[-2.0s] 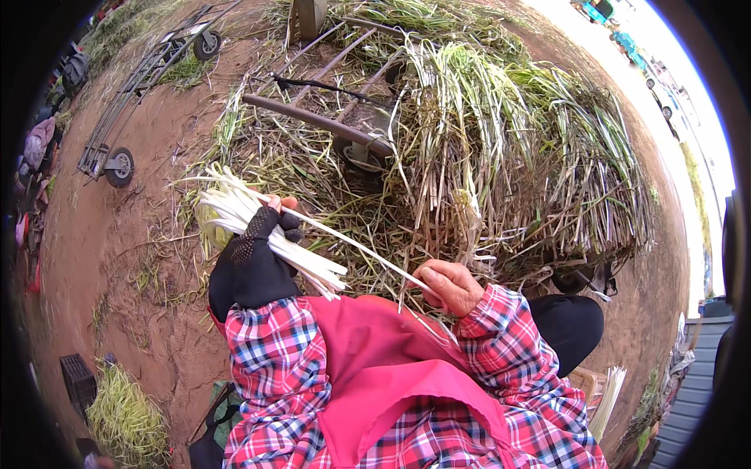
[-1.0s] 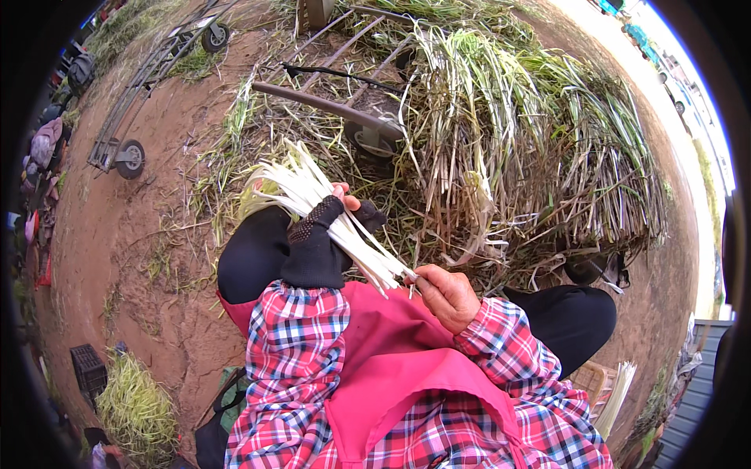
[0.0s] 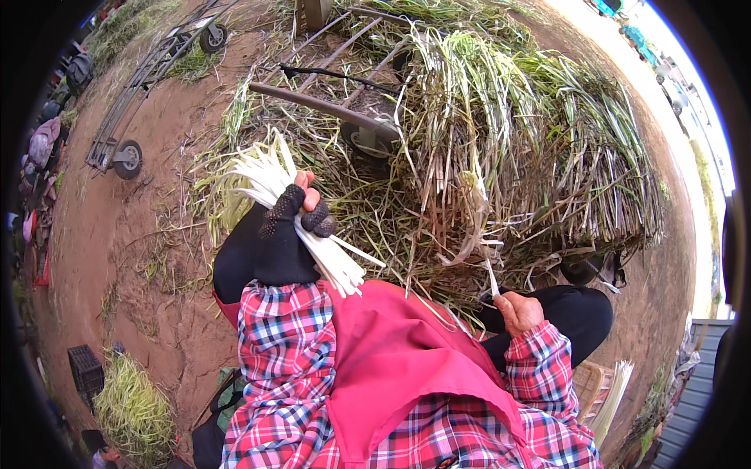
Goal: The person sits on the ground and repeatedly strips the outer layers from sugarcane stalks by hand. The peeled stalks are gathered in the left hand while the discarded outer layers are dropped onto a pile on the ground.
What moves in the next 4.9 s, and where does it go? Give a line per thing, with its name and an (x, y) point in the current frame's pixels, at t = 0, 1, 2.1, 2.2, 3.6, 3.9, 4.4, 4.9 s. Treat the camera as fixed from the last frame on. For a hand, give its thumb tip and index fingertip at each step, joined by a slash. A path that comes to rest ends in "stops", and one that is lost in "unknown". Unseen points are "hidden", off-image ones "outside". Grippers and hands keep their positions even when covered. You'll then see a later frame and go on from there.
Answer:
bunch of peeled white stalks: (293, 211) (299, 206) (334, 198) (334, 197) (299, 204) (294, 205) (299, 206) (320, 210)
long stalk with dry sheath: hidden (455, 186) (375, 210) (375, 210) (351, 204) (342, 201) (388, 183) (364, 214)
left hand: (294, 179)/(305, 174) (329, 197)/(322, 194) (370, 196)/(361, 195) (370, 197)/(361, 195) (323, 188)/(308, 180) (313, 182)/(299, 178) (327, 190)/(317, 185) (354, 206)/(344, 196)
right hand: (498, 299)/(498, 299) (461, 266)/(472, 256) (405, 245)/(403, 234) (402, 245)/(399, 235) (425, 253)/(428, 252) (489, 257)/(487, 253) (411, 226)/(409, 231) (378, 245)/(383, 242)

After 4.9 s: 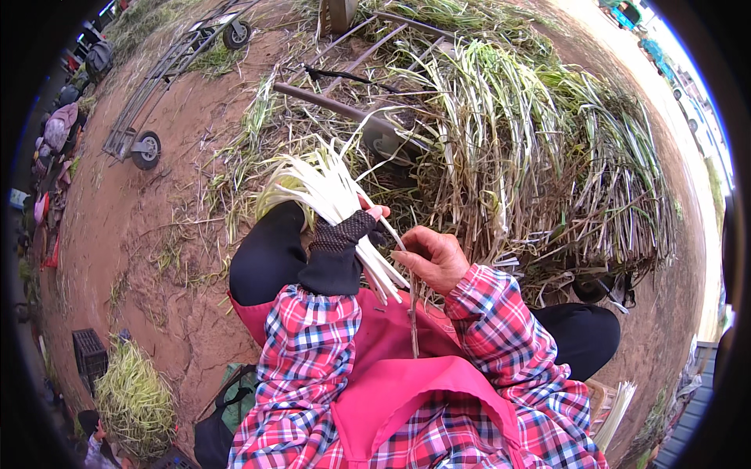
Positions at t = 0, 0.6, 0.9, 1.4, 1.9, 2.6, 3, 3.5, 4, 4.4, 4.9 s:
bunch of peeled white stalks: (343, 217) (352, 218) (319, 210) (322, 215) (315, 212) (306, 213) (315, 211) (343, 190) (363, 191) (365, 200) (329, 218)
long stalk with dry sheath: (386, 224) (390, 238) (366, 218) (367, 212) (368, 215) (357, 206) (365, 207) (383, 186) (402, 190) (392, 201) (368, 217)
left hand: (377, 216)/(367, 205) (382, 225)/(380, 206) (347, 199)/(343, 190) (350, 197)/(344, 189) (334, 194)/(325, 186) (316, 188)/(309, 185) (339, 194)/(330, 189) (376, 198)/(374, 188) (401, 217)/(400, 211) (408, 224)/(407, 221) (359, 215)/(355, 207)
right hand: (398, 255)/(403, 253) (410, 266)/(413, 285) (497, 311)/(495, 308) (410, 263)/(416, 256) (486, 295)/(480, 277) (514, 325)/(510, 316) (416, 268)/(430, 248) (427, 241)/(432, 245) (419, 249)/(428, 254) (463, 264)/(456, 251) (567, 270)/(554, 273)

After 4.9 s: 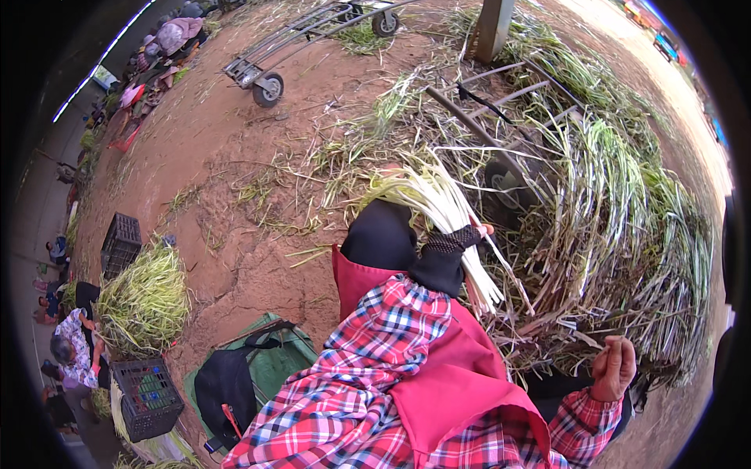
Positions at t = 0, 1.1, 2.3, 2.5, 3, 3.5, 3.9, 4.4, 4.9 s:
bunch of peeled white stalks: (453, 223) (480, 253) (491, 257) (484, 249) (387, 178) (448, 216) (465, 211) (484, 223) (493, 238)
long stalk with dry sheath: (486, 237) (501, 268) (507, 279) (498, 272) (393, 102) hidden hidden hidden hidden
long stalk with dry sheath: hidden hidden hidden hidden hidden (566, 231) (600, 246) (525, 252) (522, 244)
left hand: (481, 232)/(477, 223) (503, 278)/(502, 265) (512, 284)/(514, 272) (507, 274)/(506, 262) (342, 141)/(355, 139) (436, 165)/(471, 155) (492, 212)/(485, 205) (513, 245)/(505, 231) (520, 266)/(514, 255)
right hand: (618, 343)/(608, 342) (516, 310)/(518, 318) (519, 311)/(520, 324) (534, 339)/(539, 340) (550, 286)/(553, 291) (557, 269)/(563, 276) (570, 307)/(577, 288) (525, 308)/(532, 291) (532, 258)/(524, 253)

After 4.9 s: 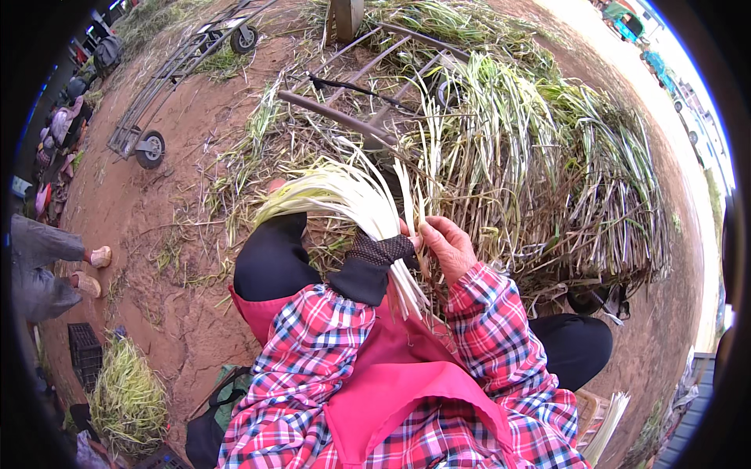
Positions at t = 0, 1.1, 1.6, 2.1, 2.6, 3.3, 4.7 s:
bunch of peeled white stalks: (375, 223) (317, 216) (324, 217) (364, 225) (231, 225) (337, 219) (354, 209)
long stalk with dry sheath: (410, 217) (382, 223) (360, 210) (372, 188) (219, 148) (322, 160) hidden
long stalk with dry sheath: hidden hidden hidden hidden hidden (445, 195) (400, 230)
left hand: (415, 241)/(406, 231) (342, 203)/(335, 192) (351, 203)/(341, 193) (394, 225)/(393, 216) (192, 217)/(211, 164) (360, 209)/(358, 203) (396, 215)/(388, 215)
right hand: (425, 227)/(418, 224) (525, 245)/(525, 245) (415, 278)/(413, 269) (406, 273)/(407, 267) (469, 223)/(475, 212) (441, 242)/(454, 240) (439, 293)/(446, 292)

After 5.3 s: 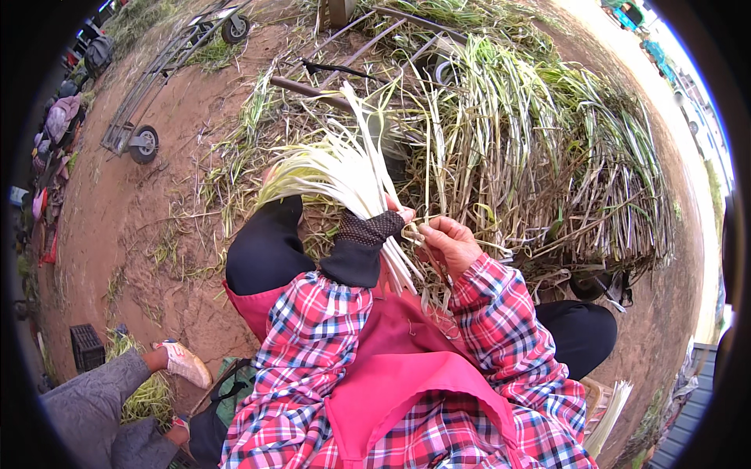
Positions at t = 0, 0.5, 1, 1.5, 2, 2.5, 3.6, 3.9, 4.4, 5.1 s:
bunch of peeled white stalks: (366, 199) (329, 195) (326, 199) (322, 199) (294, 199) (410, 244) (426, 192) (438, 215) (435, 228) (450, 219)
long stalk with dry sheath: (393, 197) (396, 216) (386, 209) (382, 207) (386, 196) (430, 243) hidden hidden hidden (485, 215)
left hand: (406, 214)/(393, 208) (369, 191)/(350, 187) (367, 192)/(352, 188) (358, 183)/(343, 179) (312, 172)/(301, 171) (437, 239)/(432, 231) (472, 203)/(466, 198) (501, 208)/(495, 201) (519, 176)/(514, 169) (470, 247)/(460, 229)
right hand: (425, 226)/(423, 232) (537, 229)/(550, 222) (482, 240)/(489, 241) (507, 241)/(519, 202) (524, 255)/(515, 266) (454, 289)/(460, 286) (458, 270)/(462, 266) (457, 254)/(461, 251) (467, 248)/(470, 246) (490, 260)/(477, 256)

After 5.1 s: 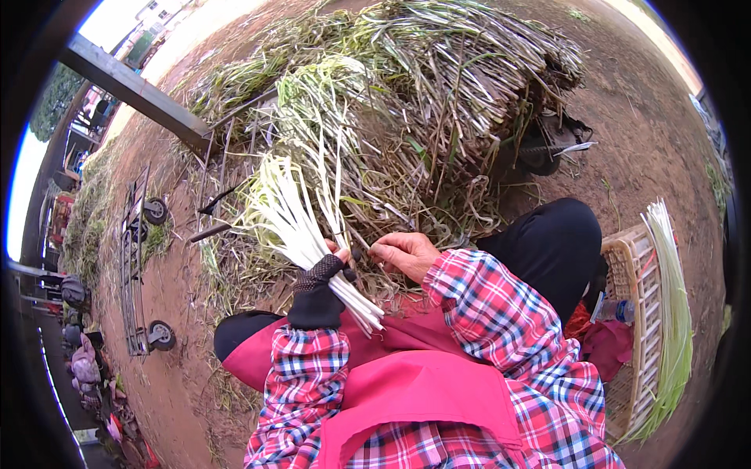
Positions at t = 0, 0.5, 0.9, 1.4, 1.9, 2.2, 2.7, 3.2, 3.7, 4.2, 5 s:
bunch of peeled white stalks: (311, 252) (290, 265) (265, 262) (262, 278) (303, 257) (251, 276) (174, 295) (204, 282) (228, 277) (235, 279) (248, 261)
long stalk with dry sheath: (339, 223) (309, 241) (290, 244) (399, 188) (301, 205) (253, 253) hidden hidden hidden hidden hidden
long stalk with dry sheath: hidden hidden hidden hidden hidden hidden hidden hidden hidden (324, 184) (304, 242)
left hand: (341, 258)/(331, 249) (314, 258)/(304, 249) (289, 254)/(278, 246) (284, 269)/(276, 261) (334, 269)/(328, 255) (253, 267)/(261, 263) (148, 286)/(152, 277) (185, 270)/(191, 257) (226, 262)/(222, 256) (233, 261)/(229, 258) (266, 246)/(259, 243)
right hand: (374, 248)/(370, 252) (361, 235)/(368, 237) (458, 150)/(462, 147) (490, 101)/(481, 105) (291, 182)/(295, 184) (335, 299)/(324, 279) (360, 273)/(359, 266) (337, 197)/(349, 192) (364, 279)/(358, 264) (340, 193)/(347, 190) (339, 264)/(337, 255)

